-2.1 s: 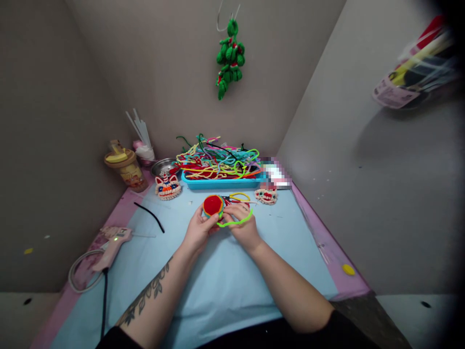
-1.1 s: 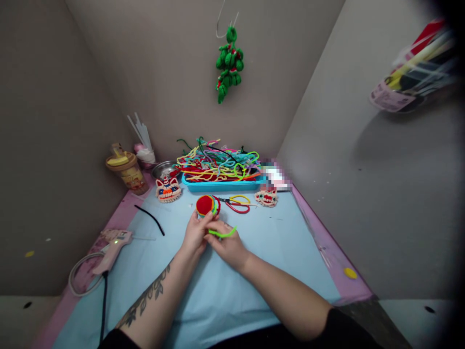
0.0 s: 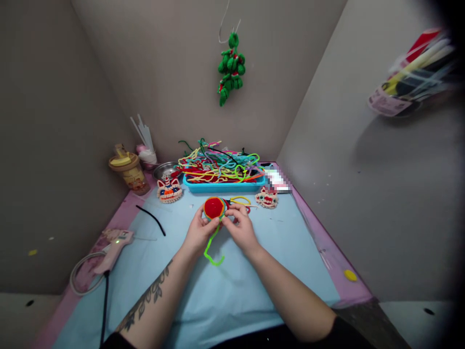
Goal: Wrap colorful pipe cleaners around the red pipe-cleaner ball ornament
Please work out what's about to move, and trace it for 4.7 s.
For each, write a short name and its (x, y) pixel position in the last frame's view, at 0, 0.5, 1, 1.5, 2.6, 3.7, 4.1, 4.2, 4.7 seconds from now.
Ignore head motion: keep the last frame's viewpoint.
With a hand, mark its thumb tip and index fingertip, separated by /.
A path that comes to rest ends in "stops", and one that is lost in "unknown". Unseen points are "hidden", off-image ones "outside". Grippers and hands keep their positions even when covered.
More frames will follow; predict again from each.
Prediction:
lime green pipe cleaner: (207, 250) (221, 249) (238, 218) (244, 223) (237, 208) (237, 197) stops
left hand: (222, 219)/(213, 203) (221, 219)/(209, 203) (221, 218)/(212, 204) (222, 218)/(211, 205) (216, 214)/(204, 203) (222, 219)/(202, 202) (218, 216)/(200, 200) stops
right hand: (223, 218)/(223, 217) (222, 217)/(221, 223) (224, 216)/(224, 217) (223, 218)/(223, 218) (222, 219)/(224, 211) (229, 209)/(226, 212) (227, 211)/(223, 210) stops

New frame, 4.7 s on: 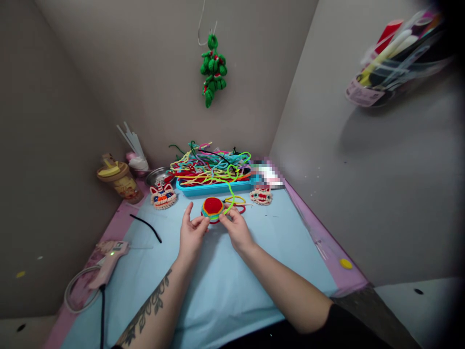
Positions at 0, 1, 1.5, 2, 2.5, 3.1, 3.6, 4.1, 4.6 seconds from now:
lime green pipe cleaner: (232, 200) (240, 208) (239, 211) (236, 208) (236, 200) (228, 201) (231, 201) stops
right hand: (220, 215)/(219, 215) (225, 210)/(225, 218) (221, 214)/(220, 220) (214, 223)/(216, 221) (222, 214)/(223, 214) (220, 215)/(219, 217) (219, 215)/(219, 217) stops

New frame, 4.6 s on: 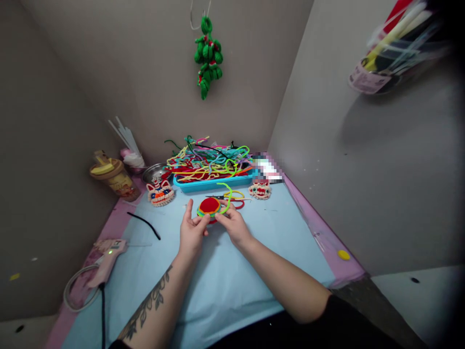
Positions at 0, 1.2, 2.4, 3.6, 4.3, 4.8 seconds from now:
red pipe-cleaner ball ornament: (209, 207) (202, 209) (198, 205) (194, 204) (206, 206) (209, 209)
lime green pipe cleaner: (230, 199) (225, 211) (218, 206) (194, 228) (209, 242) (217, 241)
left hand: (211, 215)/(190, 201) (202, 212)/(186, 202) (201, 210)/(195, 203) (195, 208)/(196, 209) (207, 214)/(204, 207) (210, 215)/(207, 207)
right hand: (215, 214)/(214, 214) (236, 201)/(235, 201) (225, 216)/(221, 205) (199, 251)/(196, 252) (218, 215)/(213, 214) (220, 211)/(219, 210)

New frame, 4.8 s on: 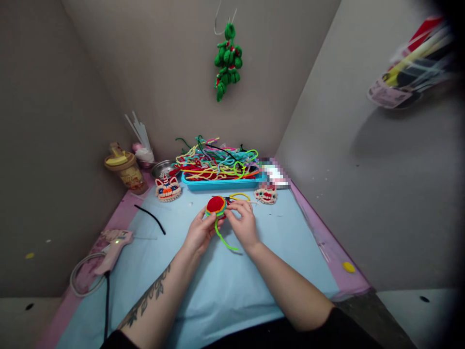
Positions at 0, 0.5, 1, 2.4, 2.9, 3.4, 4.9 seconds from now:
red pipe-cleaner ball ornament: (216, 207) (216, 205) (205, 202) (216, 206) (214, 207) (215, 207) (217, 211)
lime green pipe cleaner: (222, 239) (223, 234) (208, 219) (221, 241) (218, 234) (222, 231) (242, 224)
left hand: (218, 213)/(213, 205) (218, 213)/(215, 205) (206, 208)/(204, 204) (220, 216)/(206, 202) (219, 214)/(206, 202) (220, 215)/(207, 203) (220, 214)/(208, 205)
right hand: (227, 210)/(226, 209) (223, 213)/(224, 212) (210, 229)/(210, 227) (223, 212)/(224, 216) (225, 211)/(225, 212) (222, 213)/(223, 213) (226, 211)/(224, 211)

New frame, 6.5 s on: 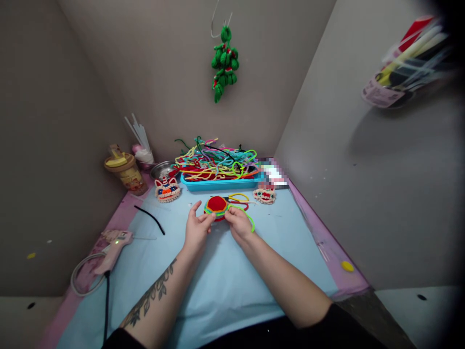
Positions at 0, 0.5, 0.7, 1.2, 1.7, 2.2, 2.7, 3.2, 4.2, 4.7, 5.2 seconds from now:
red pipe-cleaner ball ornament: (217, 207) (218, 201) (214, 204) (215, 206) (216, 208) (219, 205) (229, 200) (229, 199) (218, 204) stops
lime green pipe cleaner: (244, 212) (246, 210) (243, 216) (245, 215) (249, 211) (249, 209) (260, 206) (259, 207) (247, 212) stops
left hand: (217, 213)/(202, 202) (217, 213)/(202, 204) (215, 212)/(199, 203) (220, 215)/(199, 202) (219, 214)/(201, 200) (214, 214)/(197, 198) (218, 221)/(220, 224) (196, 205)/(194, 205) (213, 212)/(213, 215) (217, 214)/(205, 210) (216, 213)/(205, 210)
right hand: (223, 210)/(227, 216) (223, 209)/(225, 211) (218, 215)/(217, 216) (226, 210)/(225, 210) (226, 209)/(227, 210) (228, 206)/(228, 208) (239, 200)/(238, 202) (237, 202)/(236, 203) (225, 210)/(225, 211) stops

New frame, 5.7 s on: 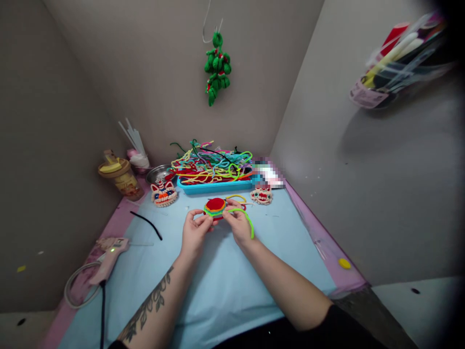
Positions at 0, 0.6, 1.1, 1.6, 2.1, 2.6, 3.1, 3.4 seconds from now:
red pipe-cleaner ball ornament: (215, 207) (213, 208) (213, 208) (214, 210) (210, 212) (212, 212) (204, 209) (198, 207)
lime green pipe cleaner: (245, 212) (243, 216) (243, 216) (246, 213) (240, 213) (239, 211) (225, 204) (222, 201)
left hand: (214, 217)/(202, 213) (208, 215)/(197, 215) (208, 214)/(196, 215) (214, 217)/(200, 213) (212, 215)/(201, 208) (215, 217)/(202, 206) (208, 214)/(195, 205) (203, 211)/(189, 204)
right hand: (224, 211)/(223, 212) (221, 214)/(220, 216) (222, 212)/(220, 216) (224, 211)/(222, 215) (219, 216)/(218, 218) (223, 212)/(219, 217) (238, 200)/(234, 201) (232, 207)/(233, 204)

